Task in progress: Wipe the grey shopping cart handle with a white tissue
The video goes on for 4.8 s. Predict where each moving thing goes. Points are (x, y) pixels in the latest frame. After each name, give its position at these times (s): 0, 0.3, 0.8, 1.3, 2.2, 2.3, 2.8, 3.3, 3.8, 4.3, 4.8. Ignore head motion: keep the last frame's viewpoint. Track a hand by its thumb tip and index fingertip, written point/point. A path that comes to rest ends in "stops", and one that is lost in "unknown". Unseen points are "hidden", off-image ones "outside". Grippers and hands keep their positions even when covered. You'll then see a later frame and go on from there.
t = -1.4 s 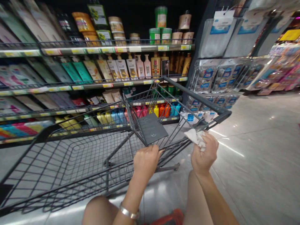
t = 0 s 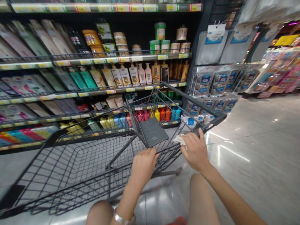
white tissue: (180, 140) (179, 143) (148, 151) (157, 150) (178, 146) (176, 148) (173, 153) (173, 155) (178, 148) (179, 139) (174, 128)
left hand: (156, 155)/(154, 158) (149, 157)/(146, 162) (146, 158)/(146, 161) (152, 156)/(146, 162) (152, 157)/(147, 162) (152, 157)/(147, 162) (152, 157)/(145, 162) (151, 158)/(144, 163) (155, 155)/(150, 160) (160, 146)/(157, 150) (141, 148)/(139, 144)
right hand: (182, 144)/(178, 139) (176, 147)/(177, 140) (150, 160)/(145, 154) (161, 155)/(156, 151) (169, 156)/(175, 145) (169, 159)/(174, 148) (174, 159)/(166, 155) (177, 162)/(167, 160) (181, 158)/(176, 154) (179, 144)/(177, 144) (173, 133)/(172, 132)

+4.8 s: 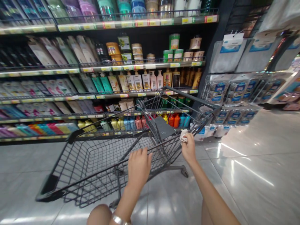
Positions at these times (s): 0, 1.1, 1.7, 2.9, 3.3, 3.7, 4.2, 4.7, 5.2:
grey shopping cart: (134, 148) (131, 150) (132, 151) (139, 155) (141, 157) (144, 155) (148, 149) (151, 145) (151, 144)
white tissue: (184, 136) (168, 146) (159, 155) (185, 126) (176, 136) (177, 161) (184, 154) (184, 133) (198, 167)
left hand: (150, 153)/(147, 150) (146, 162)/(144, 165) (151, 175)/(151, 168) unknown
right hand: (183, 142)/(182, 140) (165, 150)/(166, 148) (160, 164)/(156, 157) (186, 129)/(183, 128) (178, 139)/(174, 139) (181, 167)/(175, 165) (189, 159)/(184, 159) (186, 136)/(181, 134) (202, 176)/(195, 169)

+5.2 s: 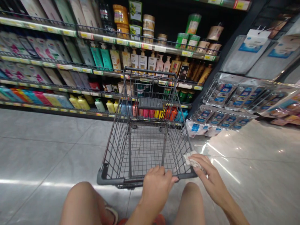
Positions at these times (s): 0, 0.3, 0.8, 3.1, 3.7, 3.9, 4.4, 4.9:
grey shopping cart: (148, 131) (148, 131) (148, 131) hidden (133, 121) (131, 119) (130, 119) (128, 120)
white tissue: (191, 160) (189, 170) (196, 172) (192, 155) (167, 158) (169, 152) (182, 129) (176, 146)
left hand: (174, 178)/(168, 181) (174, 177)/(170, 180) (130, 185)/(133, 178) unknown
right hand: (194, 168)/(188, 161) (188, 181)/(182, 170) (196, 183)/(190, 174) (195, 157)/(191, 157) (170, 167)/(164, 163) (173, 158)/(168, 155) (182, 127)/(181, 129) (178, 149)/(174, 149)

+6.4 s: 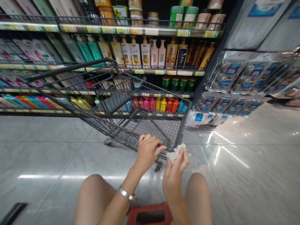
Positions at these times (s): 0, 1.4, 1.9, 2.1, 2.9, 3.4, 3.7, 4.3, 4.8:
grey shopping cart: (126, 114) (135, 111) (142, 113) (142, 112) (140, 112) (130, 111) (123, 110) (109, 110) (107, 113)
white tissue: (175, 153) (184, 155) (174, 152) (175, 148) (182, 133) (173, 130) (159, 139) (161, 131) (166, 121)
left hand: (167, 147)/(161, 147) (156, 146)/(153, 153) (169, 158)/(166, 161) (167, 160)/(162, 165) (166, 158)/(160, 167) (154, 154)/(149, 165) (147, 153)/(143, 162) (149, 150)/(145, 159) (150, 151)/(146, 160)
right hand: (171, 160)/(182, 148) (182, 155)/(187, 152) (173, 162)/(176, 150) (175, 155)/(176, 146) (178, 138)/(178, 131) (168, 135)/(168, 129) (156, 147)/(155, 141) (163, 131)/(162, 127) (167, 120)/(166, 116)

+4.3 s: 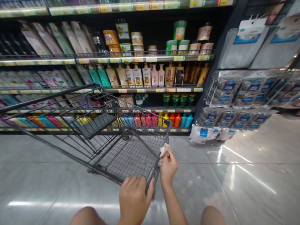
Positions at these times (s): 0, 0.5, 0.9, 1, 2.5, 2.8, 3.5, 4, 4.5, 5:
grey shopping cart: (110, 133) (108, 135) (104, 139) (104, 140) (109, 136) (109, 135) (115, 139) (119, 139) stops
white tissue: (164, 152) (169, 140) (167, 145) (167, 148) (165, 156) (173, 158) (178, 164) (183, 157) (179, 150) (177, 158)
left hand: (150, 179)/(146, 190) (151, 179)/(147, 191) (151, 177)/(147, 189) (151, 177)/(148, 189) (160, 168)/(155, 176) (173, 159)/(168, 164) (157, 159)/(149, 161) (169, 150)/(160, 151) (172, 149)/(164, 151) (175, 151)/(164, 150)
right hand: (166, 152)/(164, 147) (169, 139)/(169, 135) (167, 145)/(167, 139) (166, 148)/(166, 143) (166, 161)/(163, 156) (172, 164)/(170, 158) (177, 168)/(177, 160) (183, 161)/(180, 155) (180, 153)/(180, 149) (177, 164)/(178, 159)

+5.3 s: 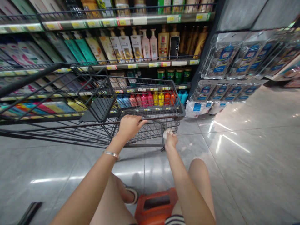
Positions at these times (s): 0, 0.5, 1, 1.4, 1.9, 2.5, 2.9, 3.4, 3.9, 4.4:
grey shopping cart: (113, 112) (109, 115) (111, 114) (107, 117) (100, 119) (101, 121) (101, 121) (102, 121) (100, 118) (99, 119)
white tissue: (168, 133) (168, 124) (172, 124) (171, 126) (166, 124) (166, 123) (164, 125) (163, 128) (162, 131) (158, 126)
left hand: (148, 120)/(140, 124) (147, 121)/(139, 125) (152, 121)/(144, 124) (153, 121)/(146, 124) (153, 121)/(147, 124) (154, 122)/(148, 124) (154, 122)/(148, 124) (154, 121)/(148, 124) (126, 126)/(124, 125) (127, 126)/(125, 126)
right hand: (169, 129)/(169, 131) (167, 120)/(170, 120) (171, 126)/(173, 125) (172, 129)/(174, 129) (165, 122)/(167, 123) (164, 125)/(165, 124) (163, 128)/(163, 126) (163, 134)/(162, 130) (162, 130)/(165, 131) (158, 127)/(160, 125)

